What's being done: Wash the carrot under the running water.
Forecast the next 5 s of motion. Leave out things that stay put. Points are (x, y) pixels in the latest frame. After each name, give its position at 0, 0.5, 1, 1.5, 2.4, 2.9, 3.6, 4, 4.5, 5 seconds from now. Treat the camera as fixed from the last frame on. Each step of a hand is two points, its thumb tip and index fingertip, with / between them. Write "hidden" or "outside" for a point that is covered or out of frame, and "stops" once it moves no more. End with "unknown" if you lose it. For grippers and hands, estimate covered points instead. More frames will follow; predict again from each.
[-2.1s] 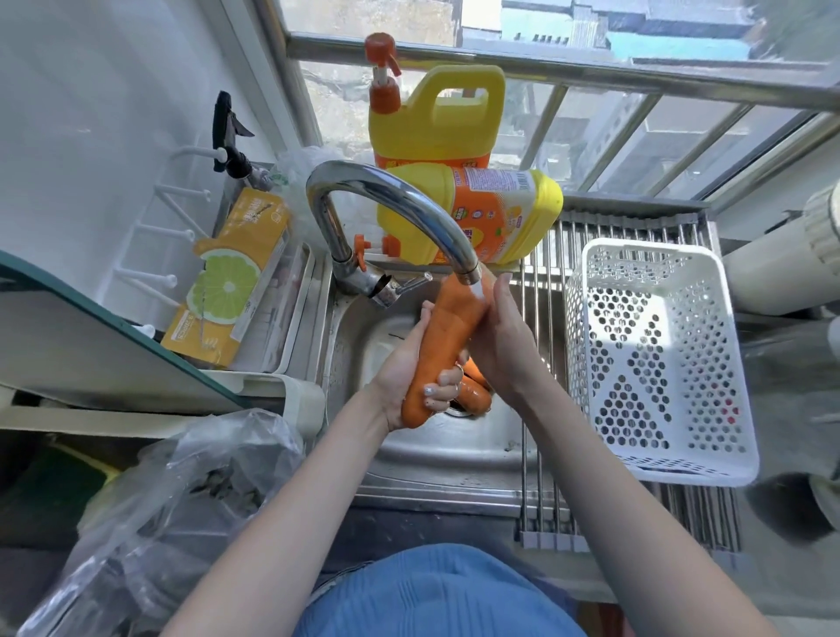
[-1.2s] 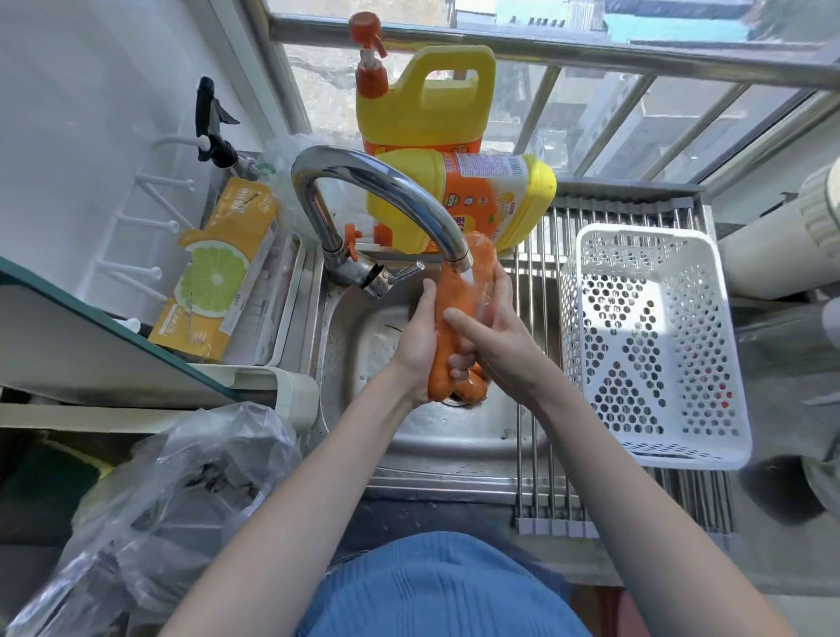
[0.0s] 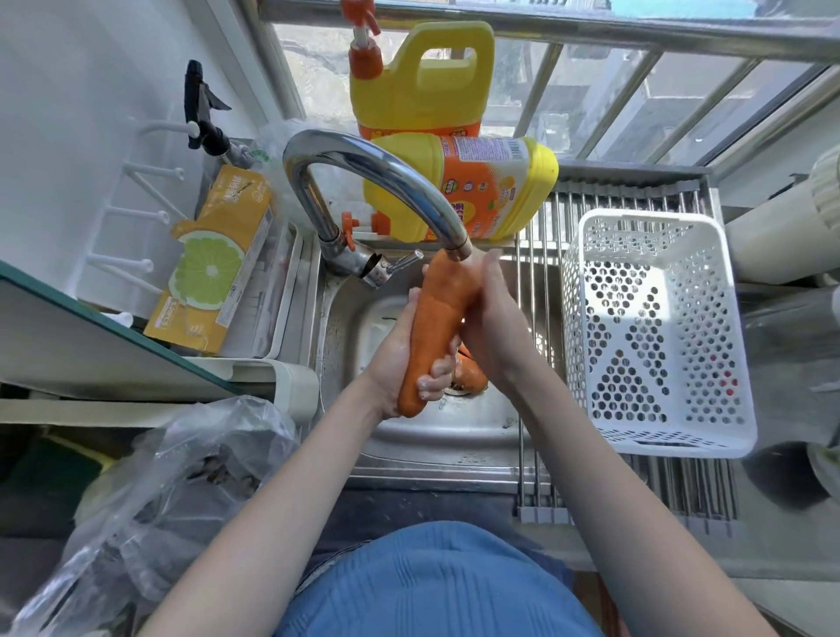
large blunt-tipped orange carrot: (434, 328) (428, 344) (443, 341) (438, 341) (430, 344) (441, 352) (466, 309) (456, 293) (447, 333) (439, 339)
left hand: (417, 292)/(458, 352) (412, 308)/(449, 366) (425, 305)/(463, 367) (423, 305)/(459, 362) (424, 308)/(456, 366) (428, 293)/(467, 363) (475, 315)/(486, 318) (461, 328)/(441, 316) (421, 328)/(457, 376) (436, 345)/(451, 378)
right hand: (489, 246)/(445, 261) (440, 278)/(449, 261) (487, 254)/(456, 269) (448, 297)/(448, 260) (444, 273)/(442, 269) (473, 263)/(459, 282) (510, 247)/(451, 264) (463, 225)/(476, 244) (487, 260)/(424, 259) (431, 273)/(419, 278)

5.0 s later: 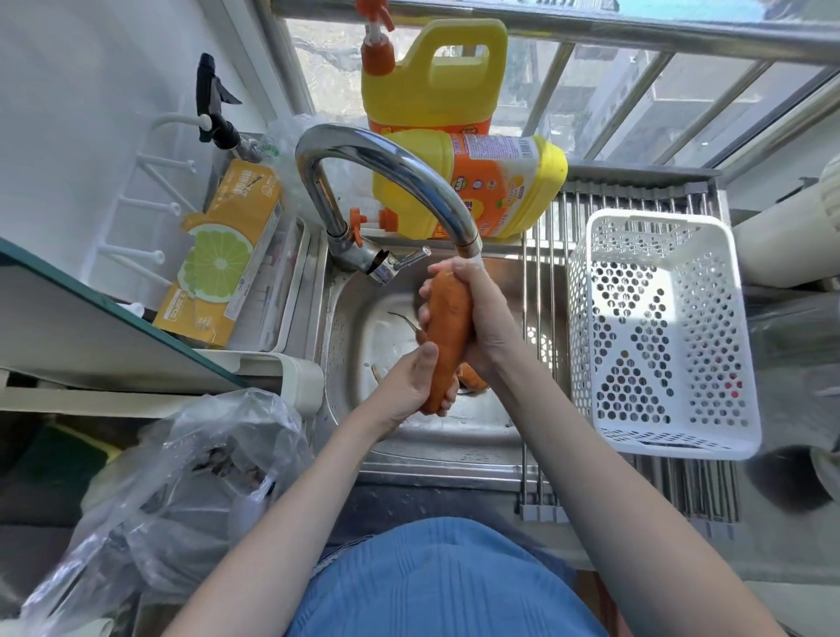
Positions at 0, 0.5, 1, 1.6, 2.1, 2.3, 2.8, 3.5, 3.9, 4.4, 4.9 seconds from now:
large blunt-tipped orange carrot: (446, 336) (453, 322) (446, 310) (442, 317) (446, 314) (439, 310) (446, 312) (464, 303) (434, 323) (457, 287) (448, 331)
left hand: (444, 342)/(457, 375) (473, 361)/(456, 343) (479, 325)/(458, 285) (467, 312)/(464, 285) (458, 291)/(453, 289) (453, 300)/(440, 288) (459, 298)/(452, 288) (478, 310)/(464, 265) (475, 293)/(474, 297) (401, 236)/(466, 245) (474, 378)/(478, 351)
right hand: (440, 270)/(427, 275) (443, 259)/(447, 300) (443, 289)/(436, 259) (446, 290)/(436, 284) (462, 265)/(448, 277) (522, 241)/(451, 251) (442, 280)/(456, 279) (470, 254)/(467, 224) (455, 245)/(436, 241) (490, 282)/(472, 325) (458, 240)/(449, 262)

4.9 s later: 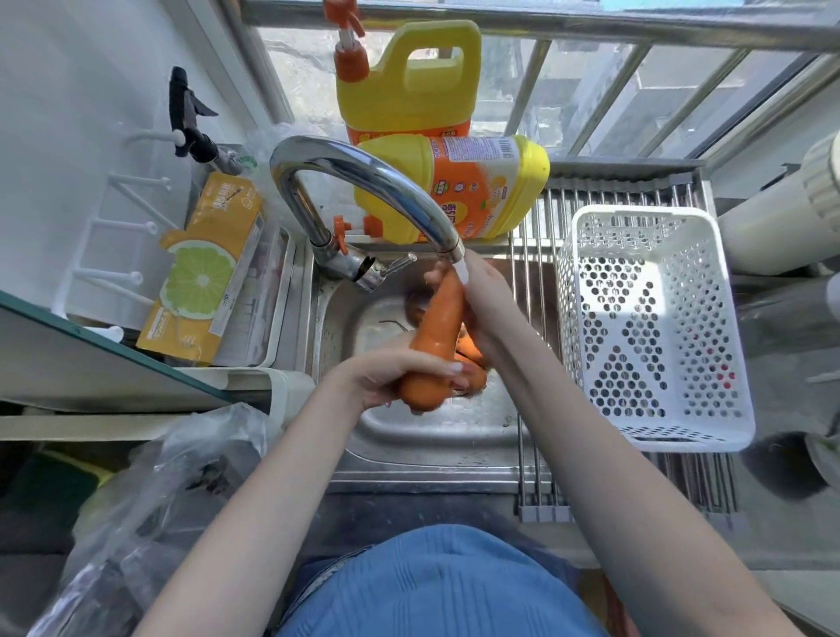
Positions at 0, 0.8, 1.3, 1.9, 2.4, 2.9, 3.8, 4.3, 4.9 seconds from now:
large blunt-tipped orange carrot: (437, 336) (438, 333) (447, 358) (446, 340) (497, 314) (512, 335) (429, 375) (476, 385) (476, 385)
tapered orange carrot with thin root: (469, 374) (469, 374) (469, 374) (469, 374) (469, 374) (469, 374) (469, 374) (446, 355) (455, 359)
left hand: (464, 383)/(468, 355) (481, 370)/(458, 344) (476, 379)/(474, 366) (450, 346)/(463, 335) (453, 244)/(465, 254) (477, 236)/(503, 272) (375, 355)/(384, 352) (387, 376)/(397, 374) (403, 375)/(413, 375)
right hand: (443, 244)/(435, 267) (444, 246)/(421, 269) (443, 258)/(449, 275) (436, 238)/(435, 270) (454, 310)/(458, 301) (447, 329)/(465, 309) (425, 374)/(418, 358) (458, 374)/(482, 360) (430, 370)/(455, 381)

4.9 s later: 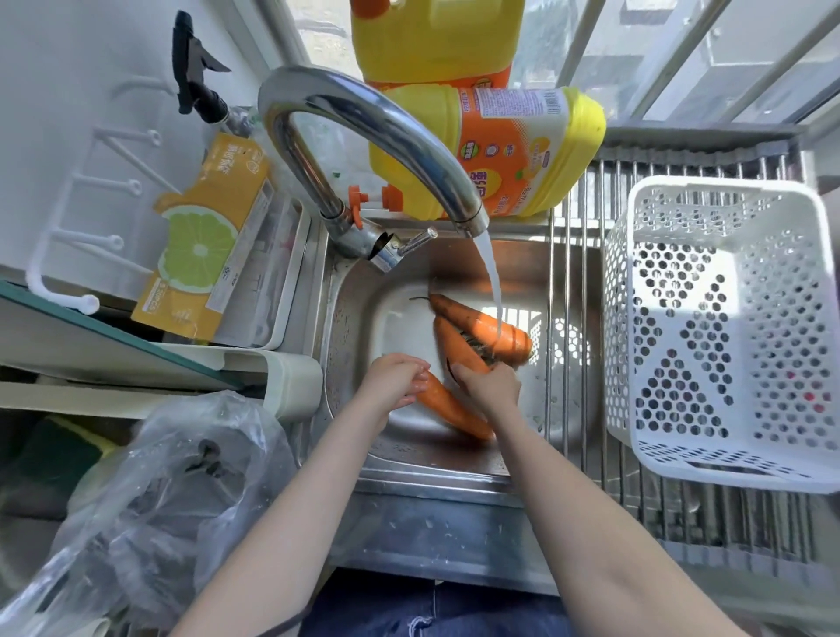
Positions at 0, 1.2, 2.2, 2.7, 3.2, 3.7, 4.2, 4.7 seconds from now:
left hand: (419, 366)/(430, 367) (502, 354)/(495, 340) (477, 349)/(474, 355) (485, 382)/(503, 370) (486, 384)/(481, 370) (489, 336)/(467, 322) (481, 354)/(473, 342) (471, 345)/(468, 345)
right hand: (451, 363)/(479, 376) (504, 242)/(498, 257) (485, 258)/(477, 277) (457, 211)/(448, 238) (453, 254)/(484, 284) (473, 258)/(475, 277) (447, 254)/(440, 265) (456, 282)/(449, 292)

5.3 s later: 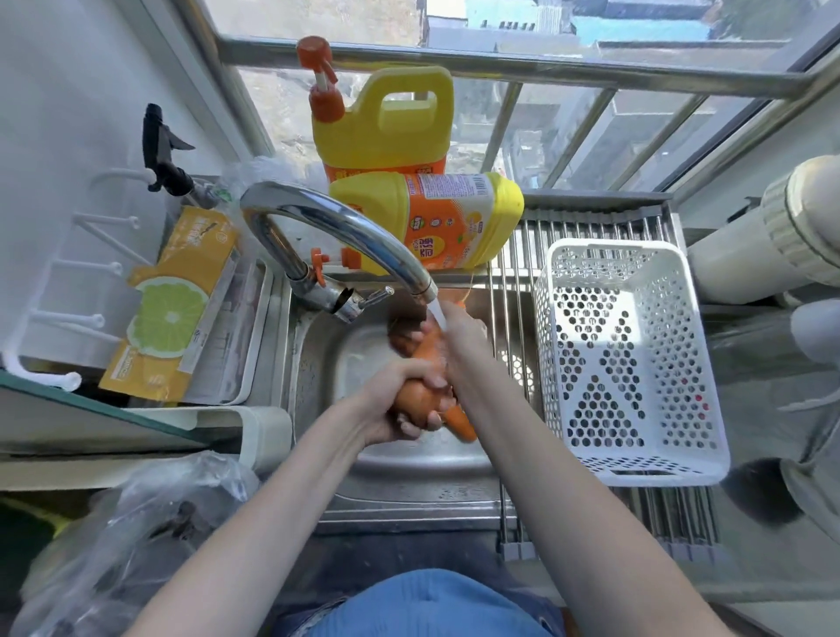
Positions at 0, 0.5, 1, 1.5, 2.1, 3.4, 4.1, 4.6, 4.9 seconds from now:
tapered orange carrot with thin root: (429, 361) (420, 370) (434, 357) (430, 356) (438, 363) (438, 363) (447, 338) (446, 335) (446, 361)
left hand: (451, 390)/(448, 396) (429, 412)/(411, 399) (451, 382)/(442, 380) (448, 389)/(441, 381) (462, 390)/(463, 393) (435, 352)/(461, 379) (444, 311)/(474, 349) (460, 355)/(455, 342) (476, 345)/(476, 362)
right hand: (425, 308)/(428, 318) (440, 308)/(433, 332) (428, 309)/(425, 322) (416, 294)/(419, 306) (452, 274)/(445, 303) (465, 277)/(426, 327) (457, 274)/(432, 298) (437, 289)/(432, 311) (429, 288)/(425, 307)

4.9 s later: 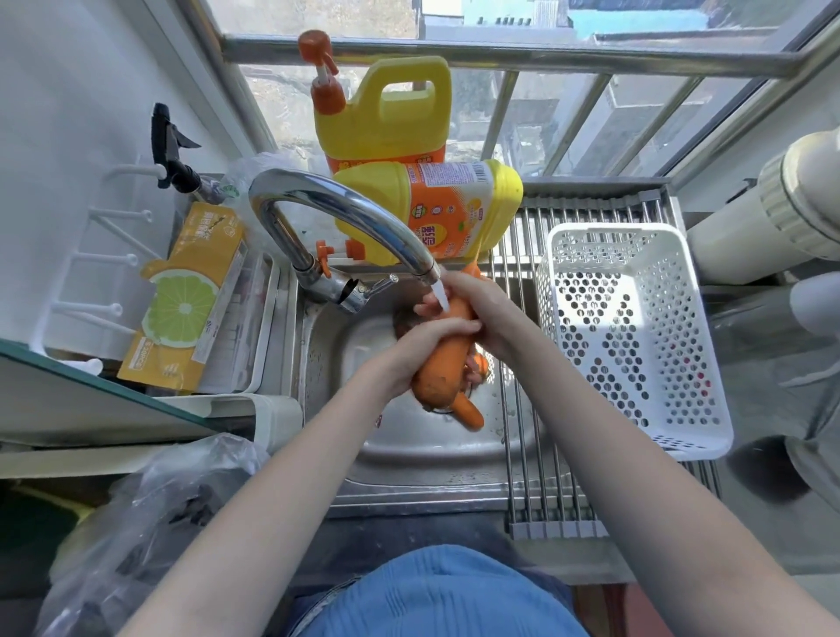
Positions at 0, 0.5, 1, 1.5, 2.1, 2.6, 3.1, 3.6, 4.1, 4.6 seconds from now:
tapered orange carrot with thin root: (450, 344) (448, 344) (435, 340) (450, 342) (432, 359) (411, 360) (431, 339) (440, 337) (435, 341) (441, 346)
left hand: (479, 328)/(480, 345) (475, 343)/(470, 362) (454, 348)/(456, 336) (442, 316)/(465, 347) (456, 329)/(465, 383) (408, 315)/(445, 368) (457, 359)/(444, 328) (467, 371)/(454, 344) (467, 364)/(456, 341) (461, 382)/(456, 346)
right hand: (432, 274)/(429, 293) (458, 284)/(453, 296) (443, 255)/(409, 288) (425, 294)/(426, 295) (447, 256)/(417, 277) (421, 297)/(398, 293) (442, 284)/(433, 288) (460, 291)/(439, 299) (429, 326)/(432, 297) (437, 307)/(441, 302)

